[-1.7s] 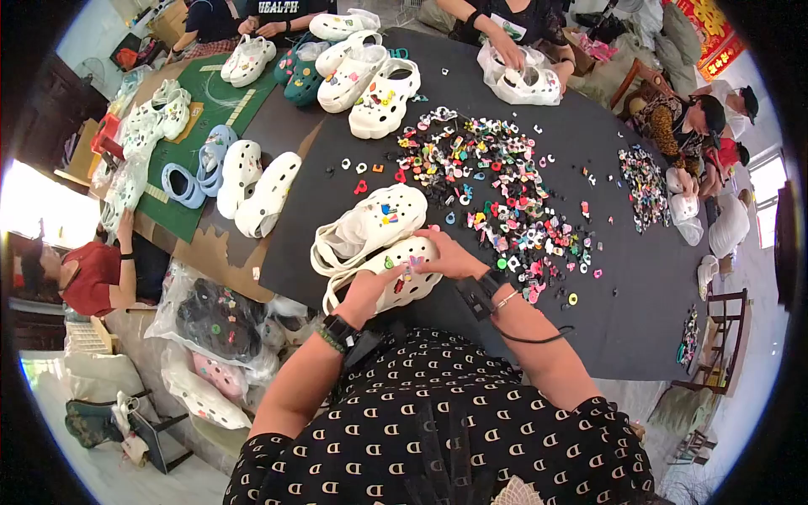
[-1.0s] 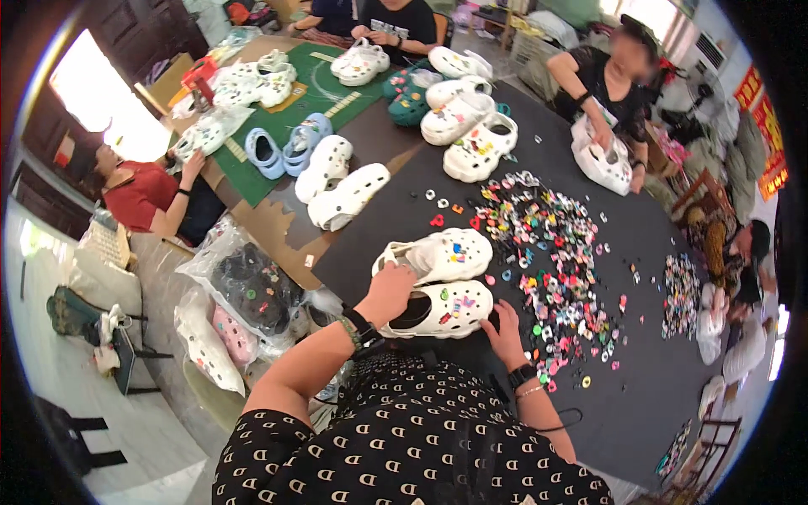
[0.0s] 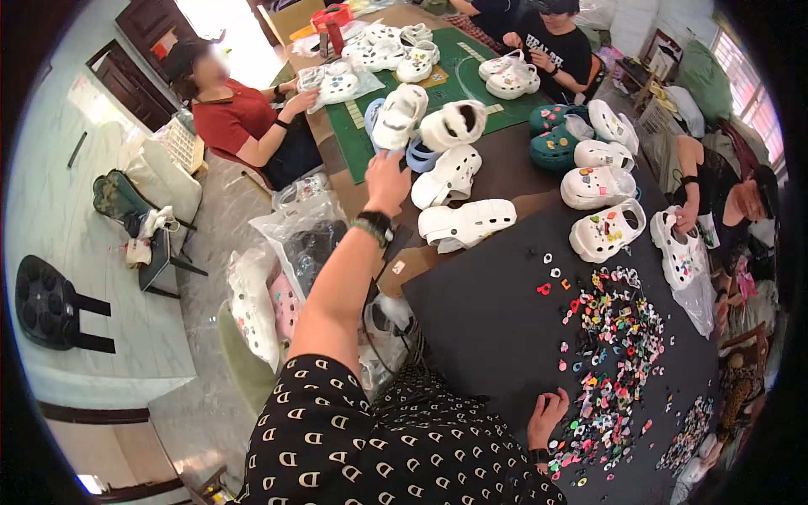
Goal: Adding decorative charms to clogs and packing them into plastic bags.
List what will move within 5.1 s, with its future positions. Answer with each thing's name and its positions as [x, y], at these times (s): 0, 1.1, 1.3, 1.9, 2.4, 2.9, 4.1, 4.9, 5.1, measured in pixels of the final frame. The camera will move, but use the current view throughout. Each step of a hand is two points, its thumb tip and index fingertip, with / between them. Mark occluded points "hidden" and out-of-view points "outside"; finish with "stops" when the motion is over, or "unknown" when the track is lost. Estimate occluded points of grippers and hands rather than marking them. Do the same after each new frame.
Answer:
white clog with pink and green charms: [452, 125] [472, 123] stops
bagged pair of black clogs: [309, 246] [330, 273] [326, 275] [308, 287] [648, 415] [615, 500] [630, 498] hidden hidden
left hand: [410, 171]/[399, 153] [298, 236]/[274, 245] [283, 247]/[269, 250] [230, 279]/[217, 286] [586, 438]/[581, 444] [629, 501]/[668, 493] [480, 325]/[481, 317] [312, 246]/[295, 227] [337, 248]/[324, 240]
right hand: [542, 398]/[546, 397] [539, 405]/[549, 397] [537, 404]/[548, 397] [530, 378]/[548, 355] [568, 459]/[644, 390] [659, 495]/[663, 495] [626, 438]/[624, 441] [620, 441]/[635, 443] [610, 453]/[630, 450]

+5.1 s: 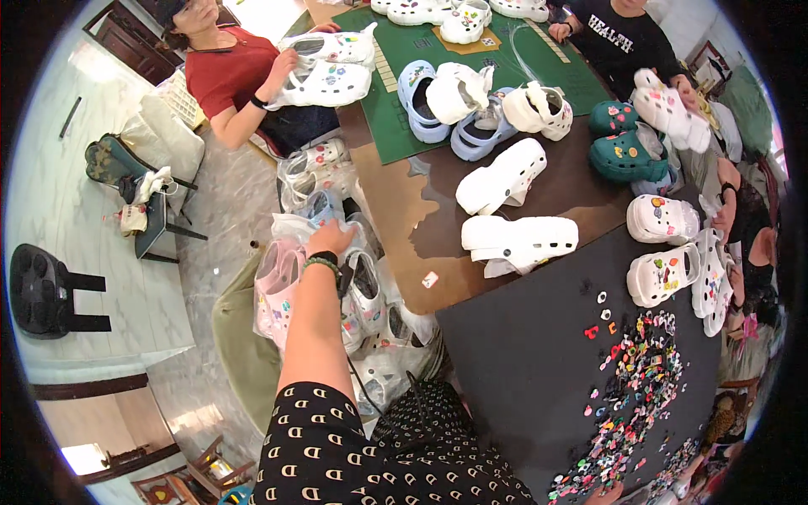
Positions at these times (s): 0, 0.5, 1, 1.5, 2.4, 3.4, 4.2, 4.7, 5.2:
bagged pale pink clogs: [280, 284] [281, 281] [341, 357] [652, 503] hidden outside outside stops
clear plastic bag: hidden hidden hidden hidden hidden hidden [397, 339] [404, 346] [363, 362]
left hand: [350, 235]/[335, 223] [340, 262]/[330, 260] [272, 378]/[255, 380] outside outside [522, 347]/[525, 328] [403, 378]/[399, 346] [381, 361]/[376, 359] [293, 357]/[303, 362]
right hand: [603, 482]/[620, 483] [607, 462]/[620, 452] [604, 432]/[609, 426] unknown

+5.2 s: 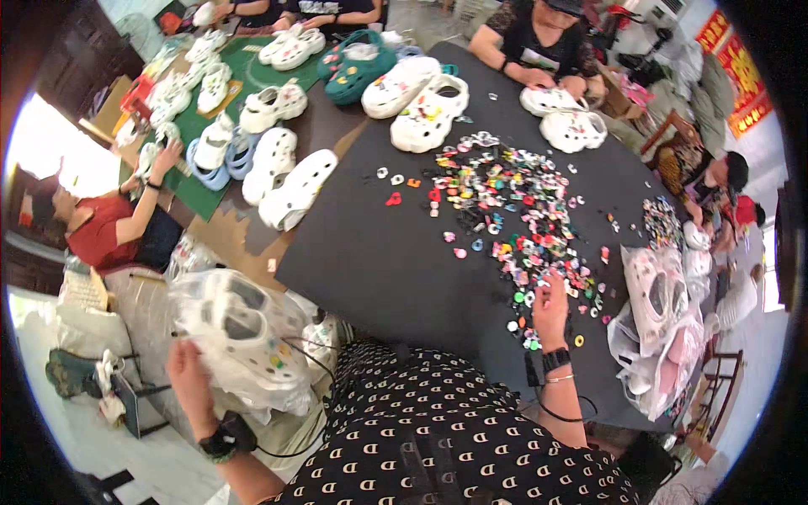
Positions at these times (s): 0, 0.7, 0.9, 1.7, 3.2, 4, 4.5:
clear plastic bag: [242, 335] [372, 239] [398, 260] [402, 256] [416, 272] [609, 290] [480, 278]
white clog with pink cartoon charms: hidden [383, 194] [418, 219] [418, 220] [431, 249] [385, 225] [391, 231]
white clog with green and yellow charms: [246, 331] [391, 240] [405, 278] [405, 280] [408, 309] [415, 277] [443, 274]
left hand: [188, 345]/[198, 348] [248, 217]/[263, 203] [320, 299]/[328, 299] [310, 244]/[336, 238] [372, 265]/[383, 259] [366, 272]/[360, 261] [432, 270]/[436, 240]
right hand: [540, 291]/[545, 277] [524, 315]/[525, 309] [509, 312]/[508, 306] [474, 319]/[475, 318] [507, 270]/[505, 275] [665, 316]/[679, 303] [442, 403]/[431, 385]

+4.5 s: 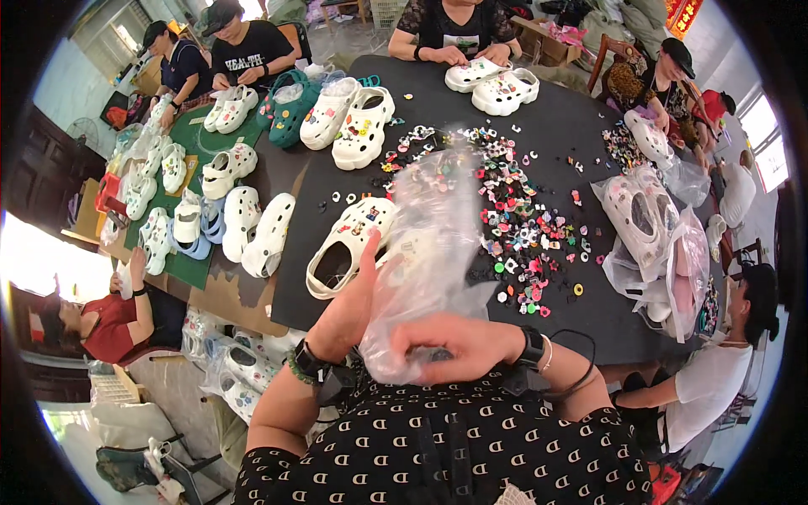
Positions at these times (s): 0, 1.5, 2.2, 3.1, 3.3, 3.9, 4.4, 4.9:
clear plastic bag: [427, 259] [410, 316] [384, 310] [341, 268] [341, 265] hidden hidden [321, 283]
white clog with pink cartoon charms: [350, 245] [350, 245] [350, 245] [358, 238] [360, 235] [356, 238] [343, 251] [339, 260]
small decorative charm: hidden hidden hidden hidden hidden hidden [505, 229] [488, 240]
left hand: [380, 266]/[386, 239] [386, 316]/[392, 291] [377, 319]/[377, 294] [342, 263]/[344, 253] [341, 264]/[340, 249] [355, 255]/[321, 226] [352, 264]/[325, 244] [366, 290]/[362, 291]
right hand: [416, 382]/[400, 368] [424, 324]/[413, 307] [400, 329]/[389, 303] [487, 311]/[488, 300] [491, 315]/[492, 305] [499, 241]/[496, 228] [505, 233]/[510, 227] [491, 244]/[489, 237]

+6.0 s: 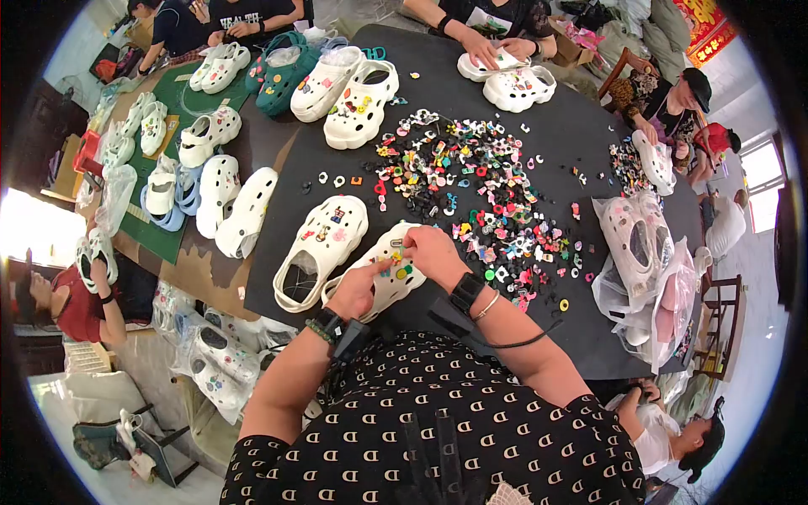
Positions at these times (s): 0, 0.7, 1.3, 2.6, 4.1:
small decorative charm: [403, 246] [398, 246] [402, 250] [395, 252] [396, 272]
right hand: [406, 254]/[410, 247] [405, 254]/[398, 216] [408, 258]/[409, 241] [411, 247]/[411, 224] [408, 253]/[417, 261]

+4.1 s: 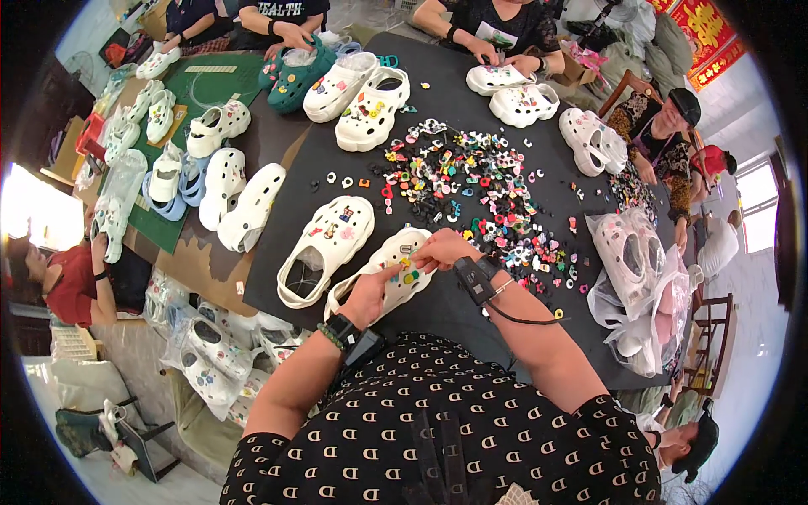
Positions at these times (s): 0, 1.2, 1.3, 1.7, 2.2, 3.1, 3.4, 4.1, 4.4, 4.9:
white clog with pink cartoon charms: [326, 249] [326, 249] [326, 249] [326, 249] [333, 234] [373, 234] [370, 235] [367, 236] stops
small decorative charm: [415, 263] [406, 245] [420, 242] [447, 253] [447, 253] [447, 253] [447, 253] hidden hidden hidden
small decorative charm: hidden hidden hidden hidden hidden [472, 250] [475, 232] [401, 234] [389, 226] [397, 226]
left hand: [399, 267]/[408, 264] [392, 272]/[393, 267] [390, 286]/[393, 268] [335, 263]/[331, 262] [322, 254]/[326, 241] [376, 235]/[372, 246] [377, 238]/[372, 245] [378, 242]/[374, 244] stops
right hand: [412, 256]/[420, 265] [407, 260]/[406, 233] [411, 259]/[413, 238] [438, 268]/[445, 262] [449, 293]/[453, 288] [466, 251]/[481, 248] [473, 236]/[482, 230] [402, 235]/[404, 241] [392, 224]/[392, 228] [402, 228]/[405, 226]

